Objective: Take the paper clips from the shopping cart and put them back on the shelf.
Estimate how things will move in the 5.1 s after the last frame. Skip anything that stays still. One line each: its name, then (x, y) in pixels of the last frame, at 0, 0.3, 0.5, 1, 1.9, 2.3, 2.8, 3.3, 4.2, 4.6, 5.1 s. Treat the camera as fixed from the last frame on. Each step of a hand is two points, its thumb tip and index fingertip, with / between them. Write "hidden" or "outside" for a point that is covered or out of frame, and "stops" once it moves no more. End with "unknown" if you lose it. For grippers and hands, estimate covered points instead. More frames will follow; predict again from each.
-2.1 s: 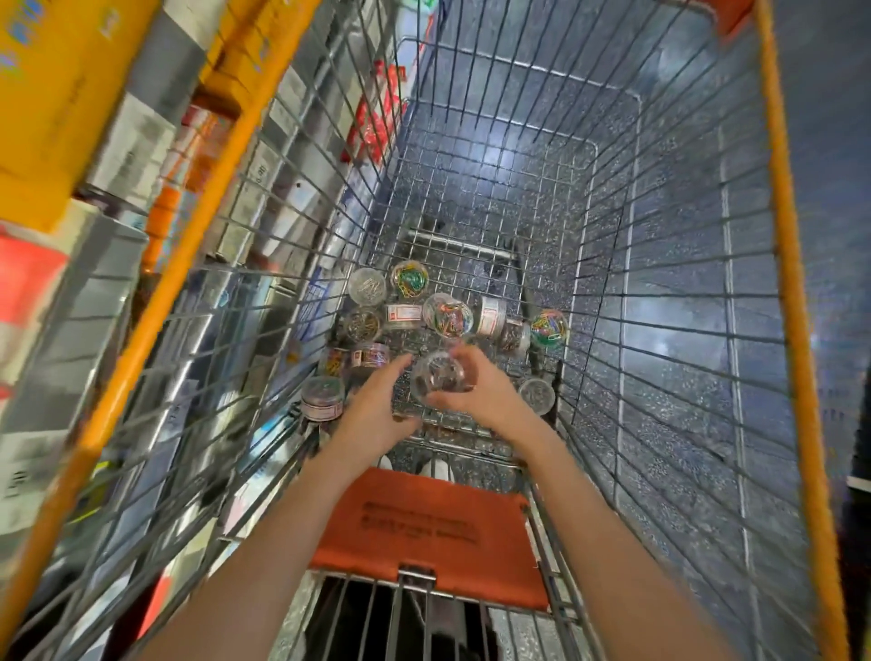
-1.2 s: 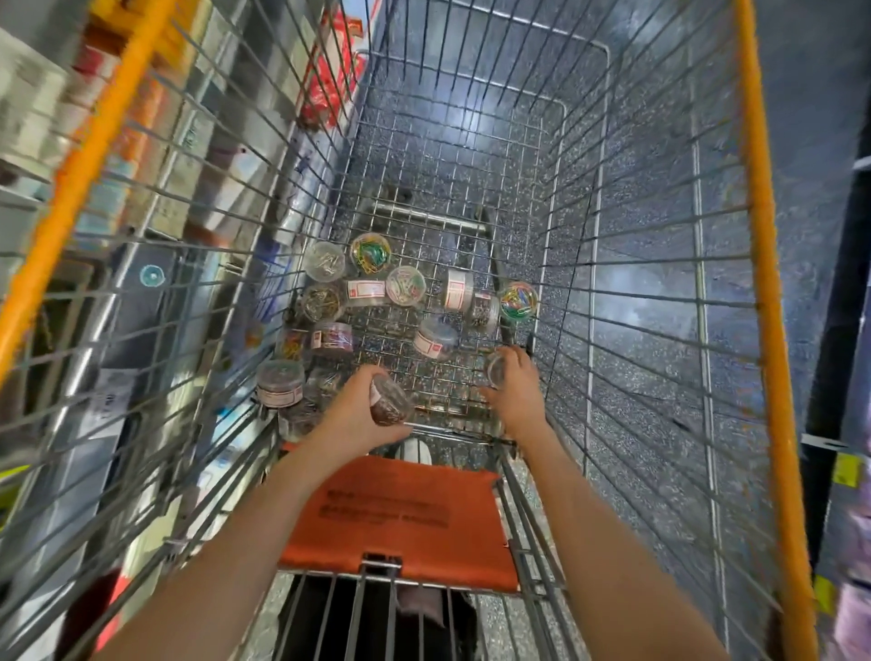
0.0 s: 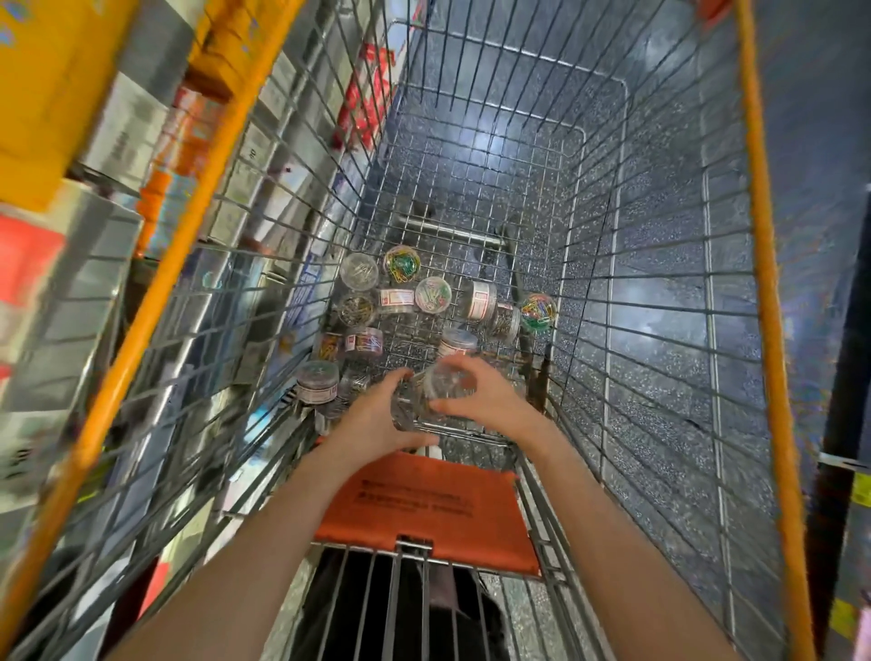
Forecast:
clear jar of silver paper clips: (448, 383) (431, 390) (410, 396) (384, 402) (389, 394) (337, 387) hidden hidden hidden hidden hidden
paper clip jar with red and white label: (459, 343) (459, 343) (459, 343) (456, 347) (456, 343) (428, 315) hidden hidden hidden hidden hidden
left hand: (440, 443)/(409, 366) (441, 433)/(416, 382) (427, 428)/(400, 391) (406, 426)/(369, 375) (416, 420)/(369, 363) (390, 417)/(308, 321) unknown
right hand: (430, 406)/(435, 364) (412, 410)/(413, 368) (409, 409)/(409, 372) (451, 370)/(465, 330) (439, 364)/(448, 322) (408, 356)/(408, 276) unknown

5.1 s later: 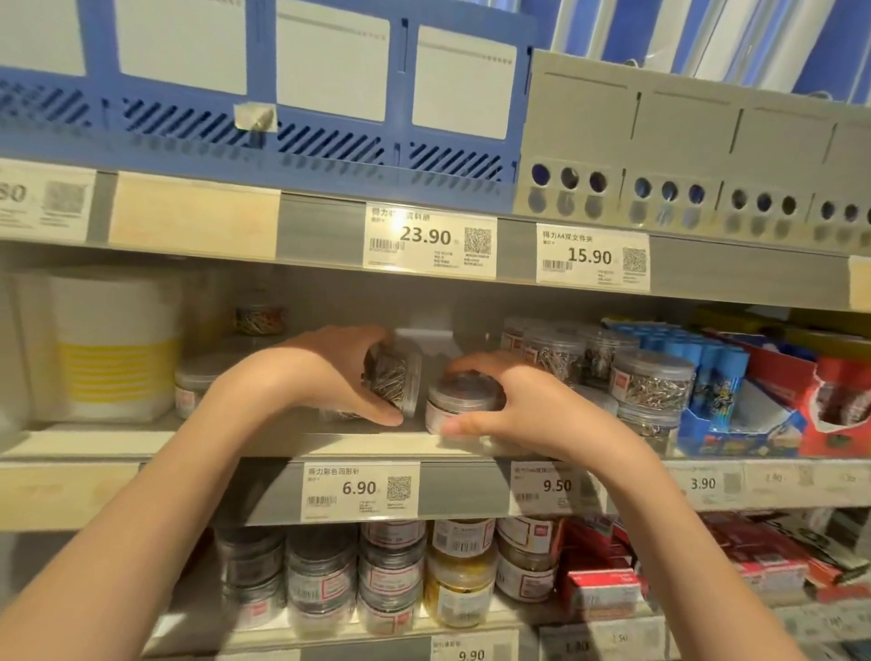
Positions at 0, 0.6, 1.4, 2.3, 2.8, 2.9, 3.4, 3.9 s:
clear jar of silver paper clips: hidden (340, 372) (371, 366) (422, 393) (424, 396) (429, 391) (483, 366) (479, 365)
clear jar of silver paper clips: (393, 380) (397, 380) (468, 327) (596, 366) (588, 379) stops
left hand: (409, 416)/(403, 345) (370, 418)/(381, 330) (404, 405)/(399, 347) (441, 427)/(452, 366) (426, 403)/(439, 368) (434, 398)/(444, 366) (457, 374)/(478, 357) (438, 365)/(477, 343)
right hand: (433, 424)/(436, 360) (384, 406)/(399, 342) (460, 345)/(469, 307) (587, 372)/(579, 333) (591, 399)/(601, 350) (593, 403)/(605, 354) (604, 413)/(610, 354) (605, 408)/(613, 351)

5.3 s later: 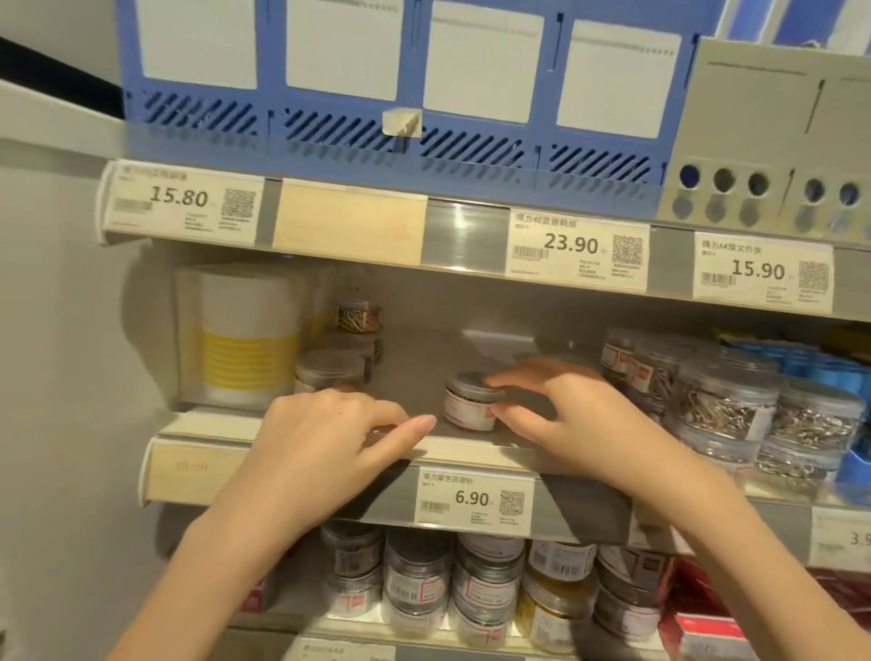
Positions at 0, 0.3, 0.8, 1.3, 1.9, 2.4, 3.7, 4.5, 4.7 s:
paper clip jar with red and white label: (474, 402) (433, 384) (366, 316) (345, 324) (346, 328) (346, 328) hidden hidden hidden
left hand: (422, 433)/(421, 413) (422, 428)/(421, 414) (423, 424)/(424, 408) (424, 418)/(418, 415) (436, 408)/(427, 412) (689, 553)/(663, 484) outside outside outside
right hand: (486, 401)/(475, 372) (413, 392)/(413, 366) (344, 321)/(353, 297) (341, 327)/(339, 299) (443, 383)/(436, 335) (720, 557)/(704, 470) outside outside outside

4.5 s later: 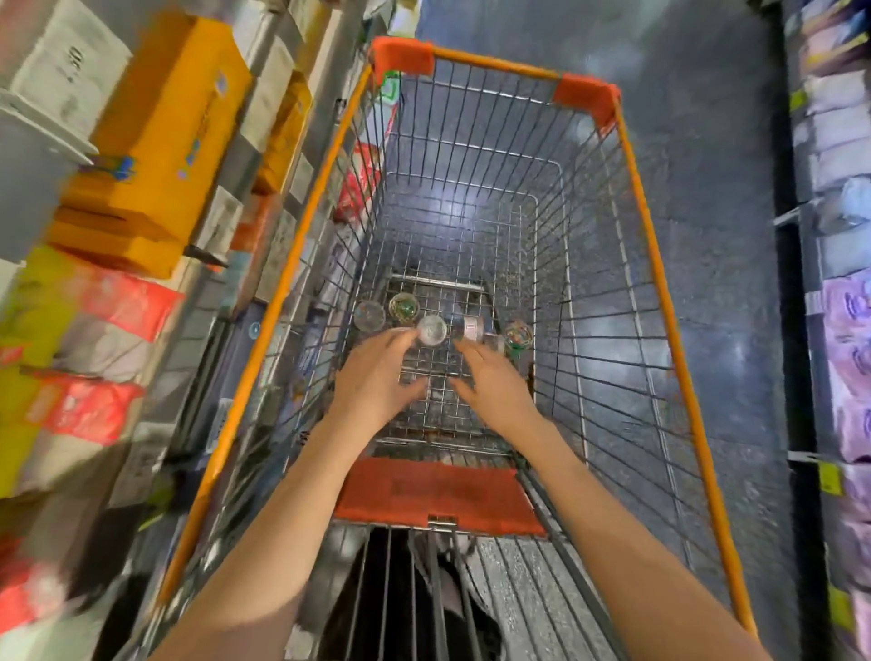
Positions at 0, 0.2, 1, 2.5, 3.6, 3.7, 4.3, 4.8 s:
clear jar of pastel paper clips: (431, 330) (431, 330) (428, 342) (366, 409) (373, 425) hidden hidden hidden
paper clip jar with white barcode label: hidden (399, 330) (399, 330) (395, 336) (383, 407) (376, 411) (369, 418) (368, 418)
left hand: (433, 372)/(419, 319) (430, 372)/(418, 327) (405, 380)/(392, 343) (392, 426)/(363, 387) (404, 441)/(376, 402) (397, 439)/(377, 405) (388, 430)/(365, 410) (388, 431)/(363, 411)
right hand: (451, 376)/(457, 333) (442, 377)/(445, 341) (426, 359)/(430, 328) (400, 348)/(399, 323) (379, 425)/(385, 403) (375, 421)/(378, 404) (379, 397)/(387, 375) (368, 404)/(372, 369)

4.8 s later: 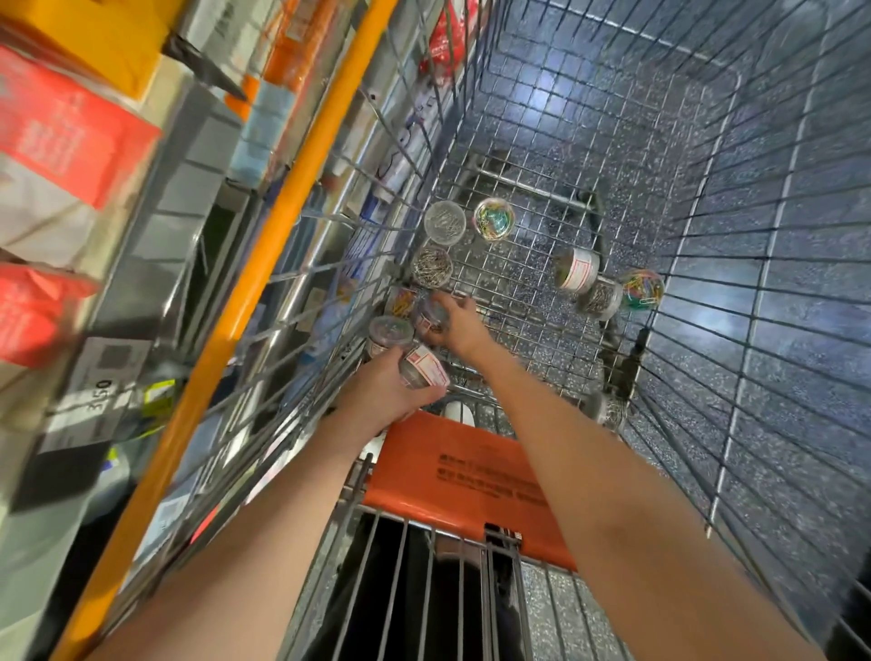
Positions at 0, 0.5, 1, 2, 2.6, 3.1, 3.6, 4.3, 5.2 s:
paper clip jar with white barcode label: (423, 368) (450, 348) (519, 277) hidden hidden hidden hidden hidden hidden
labelled jar of multicolored paper clips: (431, 316) (483, 307) (590, 241) hidden hidden hidden hidden hidden hidden
left hand: (446, 388)/(417, 352) (479, 379)/(438, 334) (549, 354)/(484, 261) unknown
right hand: (423, 339)/(434, 294) (470, 339)/(477, 285) (565, 284)/(589, 172) unknown

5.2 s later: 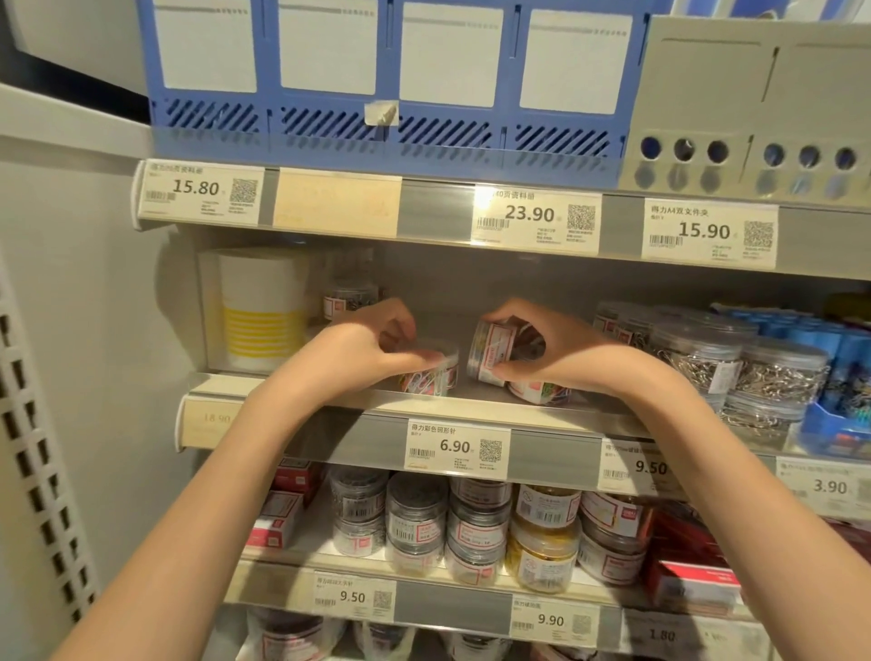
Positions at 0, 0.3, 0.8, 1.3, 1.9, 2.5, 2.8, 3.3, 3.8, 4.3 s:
clear jar of pastel paper clips: (429, 371) (429, 369) (429, 369) (429, 369) (429, 369) (425, 368) (427, 351) (412, 331) stops
paper clip jar with white barcode label: (493, 352) (493, 351) (468, 311) (359, 309) (335, 311) stops
left hand: (444, 359)/(416, 343) (431, 362)/(424, 349) (321, 344)/(314, 348) (320, 345)/(304, 365) (327, 344)/(325, 368) (375, 357)/(376, 372) (377, 358)/(375, 377) (375, 366)/(372, 370) (375, 364)/(374, 370) (416, 352)/(421, 357)
right hand: (490, 368)/(479, 318) (485, 368)/(462, 309) (456, 336)/(457, 289) (354, 324)/(379, 290) (357, 327)/(348, 291) (447, 349)/(421, 349) (458, 337)/(425, 331) (438, 334)/(417, 310) (429, 337)/(415, 300) (490, 307)/(474, 279)

